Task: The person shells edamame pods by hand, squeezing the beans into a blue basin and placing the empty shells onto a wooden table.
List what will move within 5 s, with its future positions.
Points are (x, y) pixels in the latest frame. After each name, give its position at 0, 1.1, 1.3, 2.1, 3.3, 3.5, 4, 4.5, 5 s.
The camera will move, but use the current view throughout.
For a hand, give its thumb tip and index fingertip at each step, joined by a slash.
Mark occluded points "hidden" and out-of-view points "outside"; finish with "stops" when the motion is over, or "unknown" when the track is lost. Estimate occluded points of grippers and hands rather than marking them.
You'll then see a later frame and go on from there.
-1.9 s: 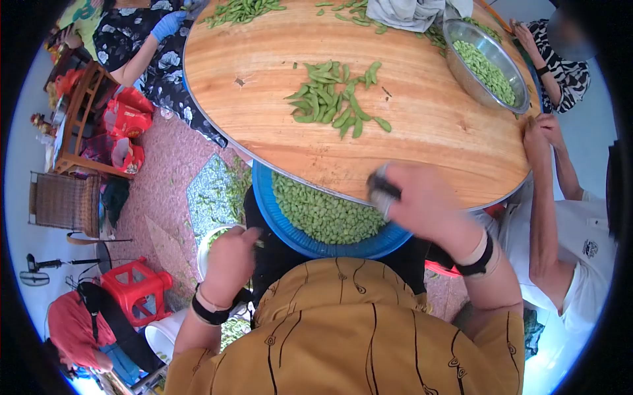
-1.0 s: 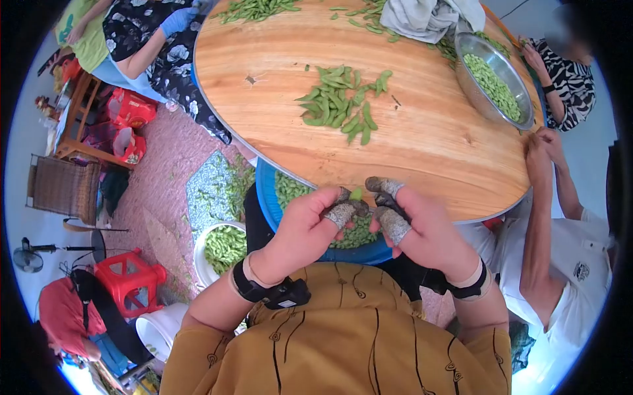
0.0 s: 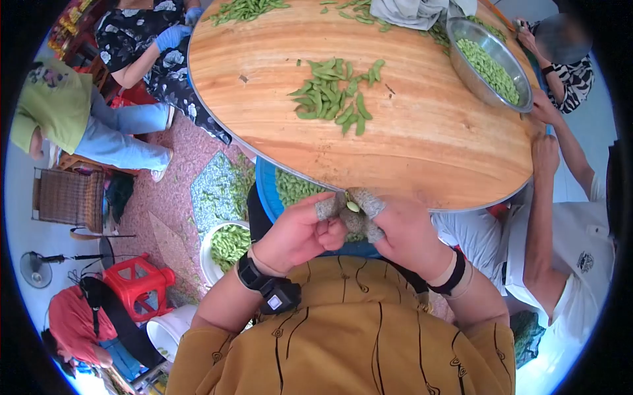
green edamame pod: (362, 106) (366, 111) (378, 132) (382, 183) (372, 206) (373, 211) (370, 219) (342, 226) (351, 241)
small black cutting tool: hidden (380, 108) (404, 124) (403, 195) (387, 210) (387, 216) (391, 215) (372, 223) (375, 222)
left hand: (337, 203)/(349, 211) (263, 230)/(257, 224) (302, 210)/(308, 196) (360, 205)/(375, 192) (348, 223)/(357, 206) (361, 222)/(364, 214) (356, 235)/(360, 227) (334, 239)/(333, 248) (342, 251)/(343, 253)
right hand: (368, 221)/(357, 195) (378, 121)/(387, 113) (391, 139)/(396, 133) (401, 217)/(385, 178) (387, 221)/(370, 211) (387, 225)/(372, 218) (374, 229)/(373, 216) (361, 231)/(357, 222) (364, 236)/(360, 241)

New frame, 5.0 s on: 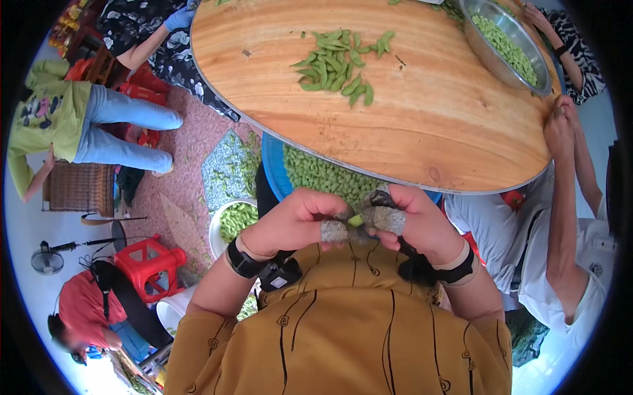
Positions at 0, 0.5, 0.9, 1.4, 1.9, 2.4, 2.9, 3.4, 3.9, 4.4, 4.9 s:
green edamame pod: (355, 220) (352, 219) (377, 212) (353, 205) (349, 207) (345, 209) (337, 216) hidden hidden hidden hidden
green edamame pod: (369, 95) (369, 95) (369, 95) (369, 95) (369, 95) (369, 95) (369, 95) (364, 100) (383, 142) (368, 147) (375, 163)
small black cutting tool: (382, 200) (387, 192) (407, 209) (426, 244) (342, 212) (363, 217) (383, 204) (372, 87) (413, 130) (399, 164) (393, 169)
left hand: (346, 230)/(347, 233) (345, 215)/(350, 226) (329, 193)/(337, 200) (347, 215)/(354, 222) (333, 226)/(339, 229) (328, 215)/(333, 218) (325, 227)/(326, 223) (284, 218)/(277, 207) (336, 169)/(354, 140) (348, 173)/(364, 166) (355, 177)/(360, 169)
right hand: (370, 216)/(365, 221) (372, 206)/(368, 209) (397, 222)/(400, 211) (418, 250)/(424, 234) (351, 229)/(357, 215) (364, 224)/(360, 207) (368, 217)/(367, 213) (375, 102)/(387, 91) (400, 146)/(403, 147) (403, 181)/(383, 157) (393, 178)/(373, 164)

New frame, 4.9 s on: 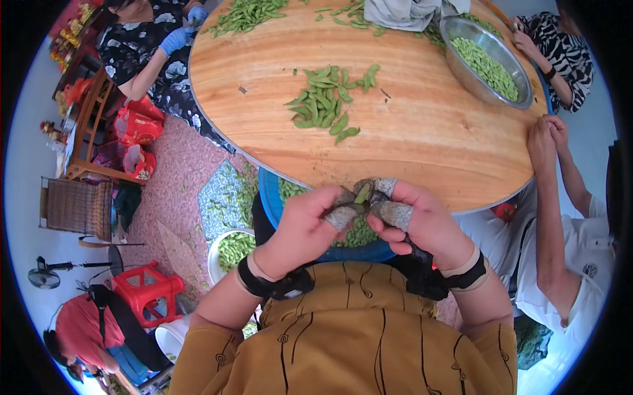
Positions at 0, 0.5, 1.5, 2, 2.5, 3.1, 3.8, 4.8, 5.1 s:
green edamame pod: (363, 194) (353, 199) (351, 244) (344, 250) hidden hidden hidden hidden hidden
green edamame pod: (347, 134) (347, 134) (347, 134) (347, 134) (345, 130) (343, 191) (354, 206) (347, 225) (342, 233)
small black cutting tool: (379, 199) (371, 205) (370, 227) (358, 229) (356, 132) (382, 200) (370, 207) (363, 226) (355, 231)
left hand: (346, 208)/(349, 200) (338, 216)/(343, 201) (334, 255)/(343, 250) (325, 257)/(332, 251) (263, 242)/(257, 232) (333, 212)/(344, 204) (341, 220)/(344, 211) (335, 241)/(345, 240) (324, 246)/(340, 245)
right hand: (379, 207)/(360, 195) (368, 218)/(356, 212) (360, 245)/(353, 232) (355, 240)/(361, 230) (358, 142)/(363, 131) (377, 221)/(368, 198) (371, 220)/(354, 208) (369, 235)/(363, 216) (359, 244)/(363, 231)

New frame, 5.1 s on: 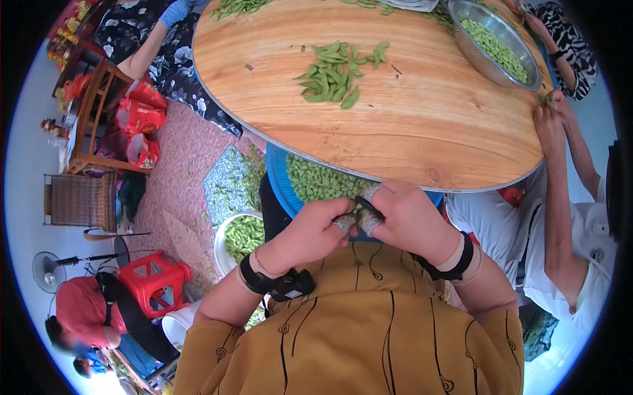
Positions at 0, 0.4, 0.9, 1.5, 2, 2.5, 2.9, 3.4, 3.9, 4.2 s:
green edamame pod: (356, 209) (349, 211) (352, 225) (355, 243) (347, 225) hidden hidden hidden hidden hidden
green edamame pod: (351, 99) (351, 99) (351, 99) (351, 99) (351, 99) (347, 112) (368, 165) (366, 163) (364, 189) (363, 181)
small black cutting tool: (369, 207) (363, 208) (373, 205) (376, 223) (362, 220) (358, 92) (388, 138) (388, 176) (381, 184) (377, 188)
left hand: (337, 223)/(354, 222) (334, 221)/(345, 222) (325, 214)/(333, 214) (345, 249)/(348, 252) (329, 239)/(332, 231) (283, 237)/(272, 226) (343, 190)/(345, 178) (352, 192)/(364, 183) (348, 201)/(360, 207) (338, 209)/(348, 187)
right hand: (373, 221)/(378, 207) (366, 219)/(369, 206) (370, 220)/(375, 205) (363, 242)/(367, 231) (361, 229)/(366, 217) (349, 109)/(366, 100) (379, 149)/(382, 157) (393, 196)/(374, 180) (389, 196)/(365, 185) (380, 206)/(361, 192)

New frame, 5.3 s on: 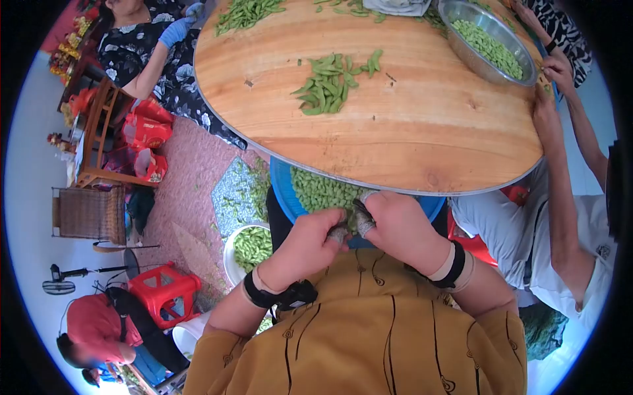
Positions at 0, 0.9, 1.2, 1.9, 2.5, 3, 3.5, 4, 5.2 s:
pile of edamame pods: (328, 84) (334, 79) (362, 107) (373, 118) stops
green edamame pod: hidden hidden hidden (381, 167) (364, 207) (357, 219) (351, 230) hidden hidden
green edamame pod: hidden hidden (330, 60) (330, 60) (330, 60) (330, 60) (330, 60) (330, 60) (350, 196)
small black cutting tool: (362, 208) (354, 59) (379, 87) (418, 162) (381, 209) (380, 204) (363, 214) (360, 220) (389, 195)
left hand: (332, 235)/(348, 226) (326, 106)/(311, 58) (359, 131)/(350, 87) (366, 187)/(385, 181) (349, 215)/(359, 208) (335, 213)/(355, 216) (347, 217)/(351, 227) (278, 193)/(272, 184) (339, 204)/(345, 183)
right hand: (366, 226)/(369, 209) (366, 72)/(369, 75) (386, 102)/(384, 92) (413, 179)/(403, 170) (380, 226)/(368, 216) (369, 221)/(360, 209) (362, 228)/(371, 217) (368, 227)/(368, 220) (375, 206)/(375, 191)

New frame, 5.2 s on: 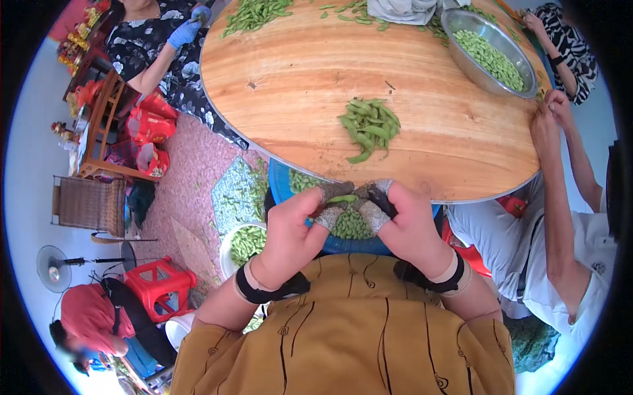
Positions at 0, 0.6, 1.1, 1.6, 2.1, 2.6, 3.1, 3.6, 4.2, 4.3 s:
green edamame pod: (343, 199) (346, 198) (350, 218) (351, 214) (345, 214) (349, 238) (341, 221) hidden hidden hidden
small black cutting tool: (381, 200) (373, 210) (368, 214) (368, 212) (368, 215) (357, 219) (365, 224) (365, 219) (394, 138) (406, 144)
left hand: (331, 207)/(338, 186) (340, 208)/(349, 204) (337, 229)/(338, 227) (339, 227)/(338, 215) (332, 218)/(343, 219) (327, 243)/(344, 244) (321, 234)/(328, 211) (264, 243)/(272, 234) (340, 172)/(349, 154) (340, 172)/(350, 153)
right hand: (366, 210)/(367, 196) (370, 230)/(362, 213) (370, 226)/(352, 220) (365, 222)/(355, 222) (369, 228)/(356, 225) (360, 232)/(364, 220) (358, 235)/(360, 228) (355, 231)/(362, 220) (385, 151)/(392, 137) (392, 157)/(402, 144)

